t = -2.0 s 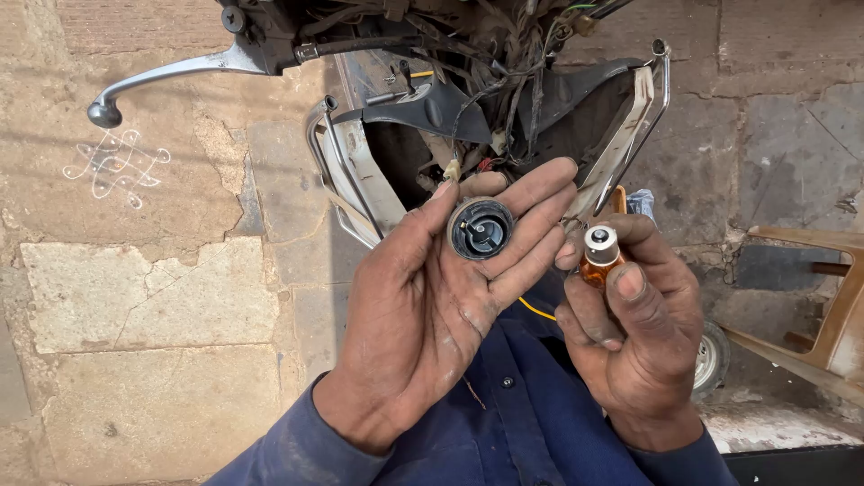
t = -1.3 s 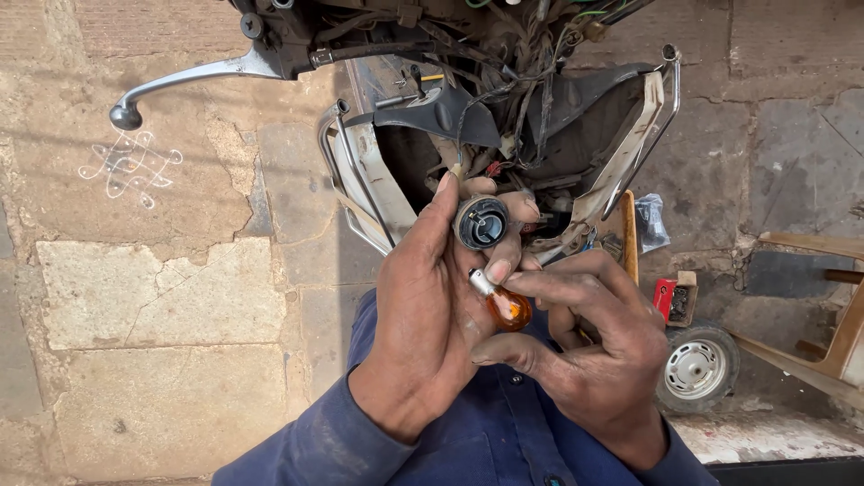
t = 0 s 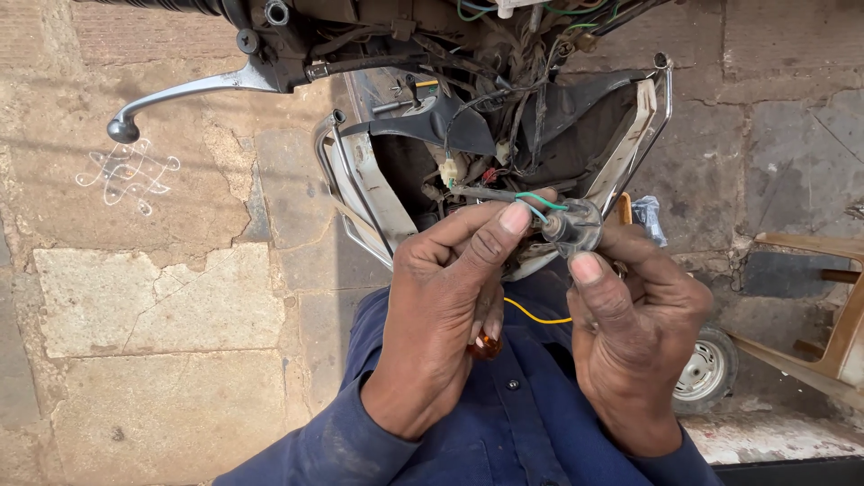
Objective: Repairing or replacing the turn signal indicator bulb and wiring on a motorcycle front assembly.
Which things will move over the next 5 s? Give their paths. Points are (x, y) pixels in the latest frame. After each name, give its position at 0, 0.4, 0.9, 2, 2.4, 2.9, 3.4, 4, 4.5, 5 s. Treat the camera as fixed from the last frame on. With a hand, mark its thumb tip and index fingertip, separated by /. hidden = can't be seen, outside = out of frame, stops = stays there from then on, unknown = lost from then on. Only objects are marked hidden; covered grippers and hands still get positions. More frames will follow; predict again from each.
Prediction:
amber indicator bulb: (486, 346) (486, 347) (465, 334) (455, 337) (454, 337) (456, 328) (483, 285) (524, 253) (536, 240) (553, 236)
grey bulb socket with green wires: (572, 227) (561, 226) (477, 233) (463, 220) (460, 220) (464, 215) (480, 217) (488, 218) (496, 209) (503, 208)
red test probe with yellow wire: (535, 317) (535, 317) (535, 317) (552, 354) (558, 382) (558, 338) (575, 355) (599, 350) (607, 333) (594, 295)
left hand: (513, 212)/(544, 205) (515, 221)/(534, 218) (458, 207)/(485, 220) (433, 215)/(457, 231) (429, 215)/(465, 225) (431, 205)/(478, 210) (448, 202)/(503, 202) (451, 196)/(479, 206) (447, 197)/(484, 210) (492, 207)/(513, 195)
right hand: (588, 260)/(586, 229) (569, 262)/(576, 232) (593, 295)/(577, 307) (521, 371)/(515, 343) (535, 383)/(515, 348) (556, 382)/(533, 367) (484, 316)/(512, 265) (518, 277)/(549, 254) (531, 262)/(556, 239) (532, 242)/(557, 210)

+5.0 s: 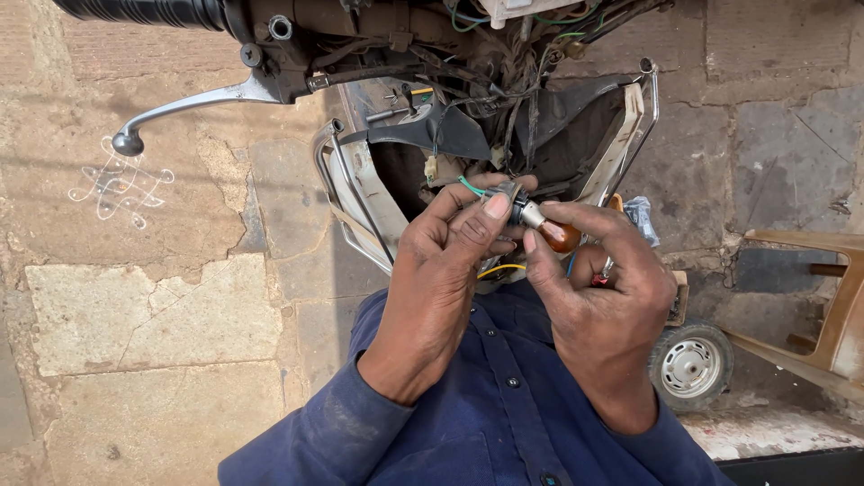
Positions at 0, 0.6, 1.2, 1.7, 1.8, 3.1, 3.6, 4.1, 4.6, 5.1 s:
amber indicator bulb: (553, 231) (544, 238) (548, 243) (557, 245) (558, 244) (555, 247) (549, 249) (499, 252) (479, 283) (488, 274)
grey bulb socket with green wires: (506, 204) (501, 211) (502, 216) (508, 220) (510, 221) (512, 220) (513, 223) (471, 231) (478, 250) (476, 243)
red test probe with yellow wire: (602, 279) (598, 290) (602, 295) (608, 298) (610, 298) (615, 316) (609, 300) (580, 269) (532, 271) (532, 251)
left hand: (495, 202)/(515, 191) (500, 223)/(511, 191) (493, 220)/(510, 199) (494, 214)/(510, 213) (493, 212)/(511, 215) (502, 237)/(515, 201) (508, 234)/(521, 200) (452, 219)/(444, 209) (462, 241)/(476, 220) (470, 246)/(467, 204)
right hand: (534, 238)/(557, 206) (522, 260)/(555, 215) (528, 256)/(559, 221) (541, 254)/(572, 224) (543, 255)/(570, 229) (538, 263)/(572, 216) (537, 269)/(568, 219) (569, 250)/(571, 217) (517, 246)/(515, 235) (530, 261)/(540, 238)

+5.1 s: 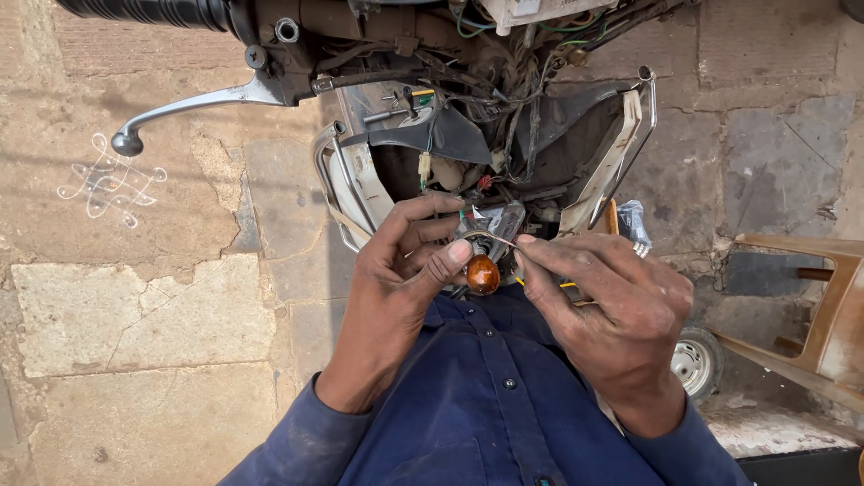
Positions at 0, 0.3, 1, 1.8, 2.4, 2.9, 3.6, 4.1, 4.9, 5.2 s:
amber indicator bulb: (482, 274) (493, 273) (495, 273) (508, 254) (516, 244) (520, 246) (521, 241) (524, 241) hidden hidden
grey bulb socket with green wires: (470, 243) (477, 250) (480, 250) (483, 238) (490, 230) (493, 232) (492, 232) (493, 230) (484, 233) (470, 245)
red test probe with yellow wire: (527, 251) (525, 260) (514, 263) (557, 305) (562, 314) (552, 314) (559, 294) (560, 297) (557, 293) (541, 293)
left hand: (464, 246)/(461, 204) (477, 256)/(477, 222) (478, 259)/(477, 224) (487, 259)/(472, 224) (483, 249)/(474, 226) (486, 252)/(477, 229) (489, 253)/(482, 227) (488, 250)/(481, 226) (486, 253)/(433, 199) (444, 225)/(434, 217)
right hand: (524, 261)/(534, 238) (523, 278)/(529, 262) (525, 293)/(516, 255) (515, 287)/(522, 260) (523, 282)/(537, 262) (513, 289)/(528, 268) (517, 271)/(527, 239) (516, 272)/(529, 243) (511, 269)/(519, 240) (500, 278)/(505, 256)

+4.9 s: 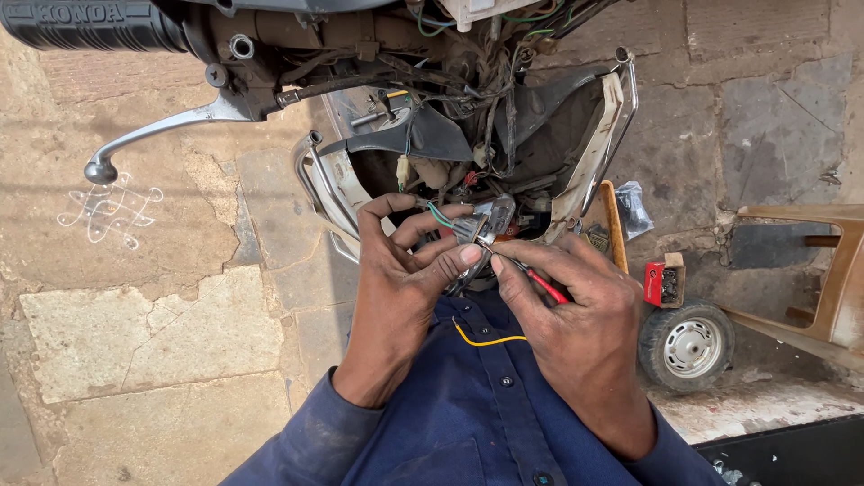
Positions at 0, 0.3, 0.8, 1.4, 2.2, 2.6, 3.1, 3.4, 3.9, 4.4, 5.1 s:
grey bulb socket with green wires: (470, 231) (458, 243) (460, 254) (437, 299) (453, 273) hidden hidden hidden hidden hidden (391, 300)
red test probe with yellow wire: (545, 285) (531, 286) (530, 289) (501, 283) (512, 258) (533, 256) (523, 142) (536, 146) (525, 143) (517, 131) (522, 133)
left hand: (472, 251)/(418, 201) (430, 226)/(422, 218) (432, 240)/(423, 223) (438, 293)/(430, 270) (471, 228)/(463, 216) (477, 238)/(471, 231) (488, 242)/(469, 242) (492, 242)/(476, 240) (497, 252)/(479, 250) (435, 243)/(445, 242) (367, 225)/(390, 229)
right hand: (498, 265)/(504, 235) (490, 274)/(494, 252) (487, 282)/(489, 263) (480, 235)/(477, 237) (461, 263)/(464, 260) (510, 205)/(503, 204) (487, 136)/(487, 148) (509, 138)/(487, 141) (490, 131)/(494, 145) (487, 103)/(477, 125) (500, 118)/(487, 133)

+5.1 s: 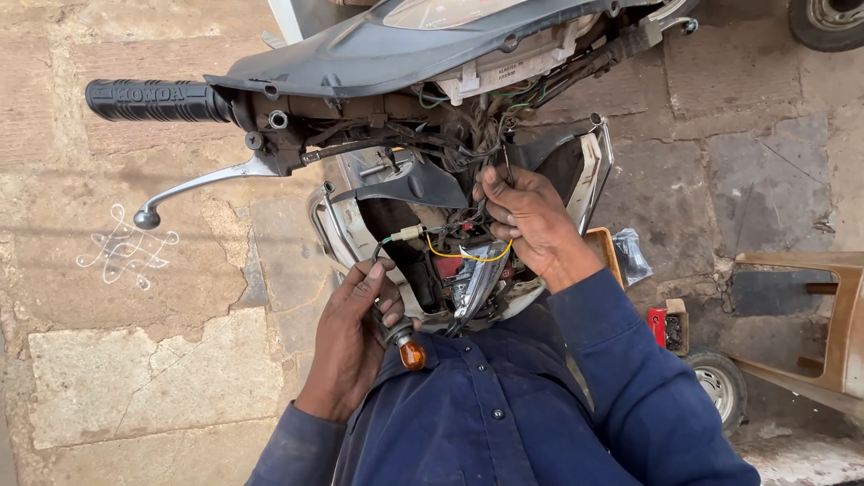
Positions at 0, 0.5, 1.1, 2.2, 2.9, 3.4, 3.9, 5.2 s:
amber indicator bulb: (410, 354) (430, 330) (461, 287) stops
grey bulb socket with green wires: (397, 332) (411, 314) (461, 269) stops
red test probe with yellow wire: (510, 182) (509, 185) (575, 257) hidden hidden hidden hidden hidden
left hand: (374, 267)/(395, 270) (390, 253)/(391, 224) (486, 198)/(492, 204) (478, 189)/(497, 200) (482, 188)/(497, 199) (478, 187)/(495, 201) (478, 187)/(495, 201) (485, 188)/(497, 202)
right hand: (490, 171)/(480, 183) (481, 180)/(475, 198) (588, 187)/(573, 172) outside outside outside outside outside

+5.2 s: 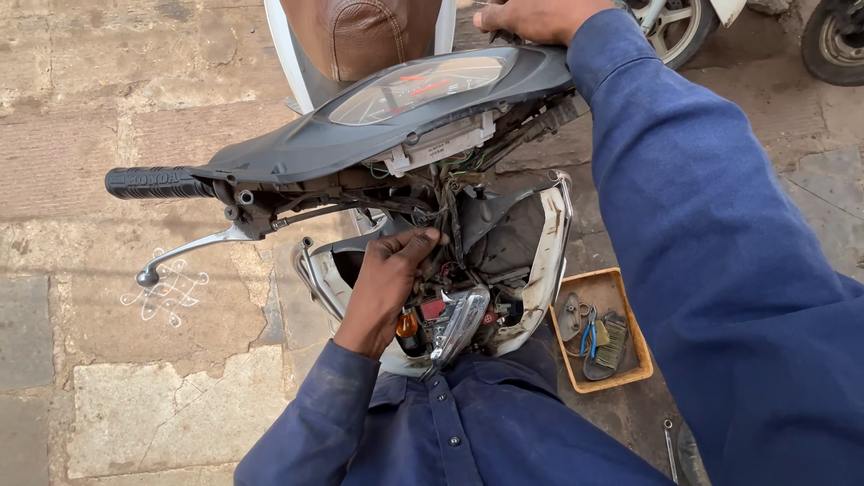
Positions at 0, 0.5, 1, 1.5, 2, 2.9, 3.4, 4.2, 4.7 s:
left hand: (433, 233)/(448, 245) (438, 217)/(447, 253) (447, 218)/(461, 244) (451, 219)/(461, 248) (458, 245)/(445, 268) (466, 247)/(463, 285) (456, 245)/(465, 272) (441, 272)/(460, 266) (439, 272)/(451, 275)
right hand: (481, 20)/(500, 26) (482, 12)/(501, 17) (472, 10)/(493, 14) (478, 10)/(489, 10) (480, 20)/(494, 12) (502, 55)/(517, 15) (489, 39)/(501, 11) (492, 45)/(497, 22) outside

